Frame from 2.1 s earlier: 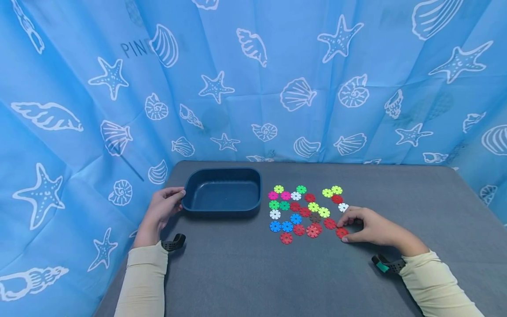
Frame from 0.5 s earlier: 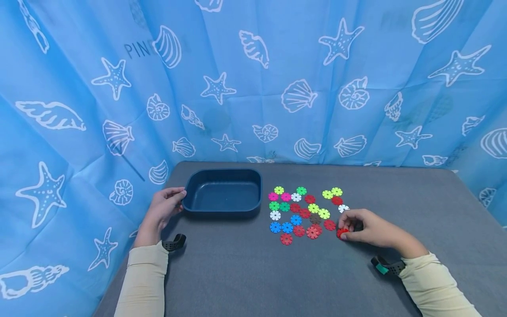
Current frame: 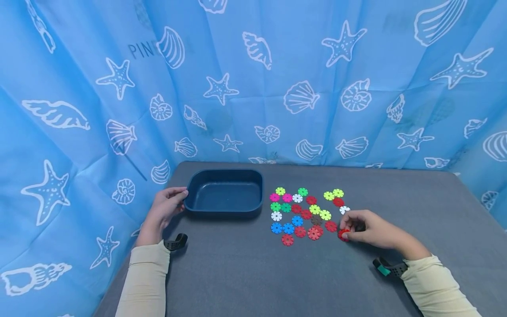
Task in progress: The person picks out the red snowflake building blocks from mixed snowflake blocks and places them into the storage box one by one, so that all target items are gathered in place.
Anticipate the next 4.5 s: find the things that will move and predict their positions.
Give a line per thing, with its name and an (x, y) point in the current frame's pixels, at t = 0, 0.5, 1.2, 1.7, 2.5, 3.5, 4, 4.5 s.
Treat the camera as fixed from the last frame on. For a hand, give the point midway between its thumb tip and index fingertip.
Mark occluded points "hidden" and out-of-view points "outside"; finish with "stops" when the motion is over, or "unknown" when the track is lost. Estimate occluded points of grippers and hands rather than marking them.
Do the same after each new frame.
red snowflake block: (343, 233) (343, 233) (339, 219) (333, 206) (316, 195) (298, 186) (289, 184) (279, 184)
right hand: (347, 233) (346, 232) (343, 219) (336, 207) (321, 195) (304, 185) (294, 184) (284, 184)

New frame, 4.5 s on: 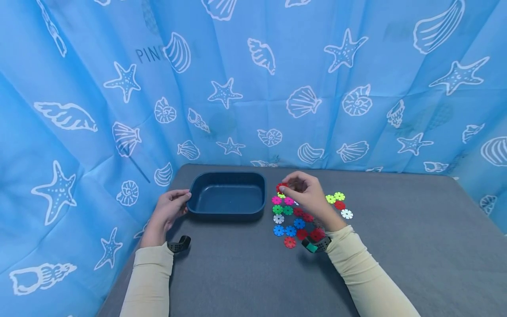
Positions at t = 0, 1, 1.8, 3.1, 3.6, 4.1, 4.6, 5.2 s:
red snowflake block: (282, 187) (264, 188) (259, 191) (244, 212) stops
right hand: (287, 186) (269, 186) (263, 188) (276, 187) (284, 186) (300, 185) (309, 189) (319, 195)

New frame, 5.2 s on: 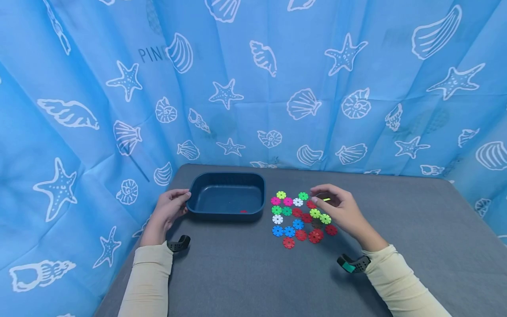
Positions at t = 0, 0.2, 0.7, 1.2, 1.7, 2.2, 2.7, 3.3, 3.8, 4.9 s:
right hand: (318, 196) (321, 197) (329, 204) (331, 209) (328, 214) (329, 218) (331, 221) (331, 225) stops

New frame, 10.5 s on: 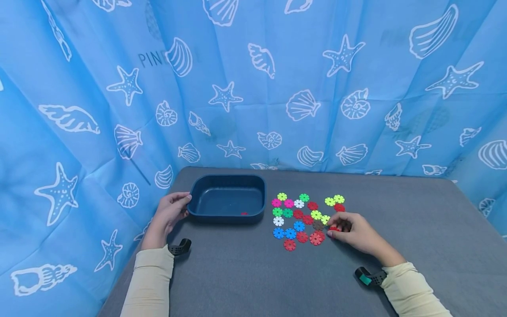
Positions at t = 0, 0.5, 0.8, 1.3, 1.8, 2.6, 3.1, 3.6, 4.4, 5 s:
red snowflake block: (334, 230) (334, 229) (333, 229) (334, 227) (333, 224) (326, 215) (314, 208) (305, 202) (288, 197) (275, 195)
right hand: (334, 230) (334, 230) (333, 230) (333, 229) (332, 227) (324, 217) (314, 210) (305, 205) (288, 199) (274, 195)

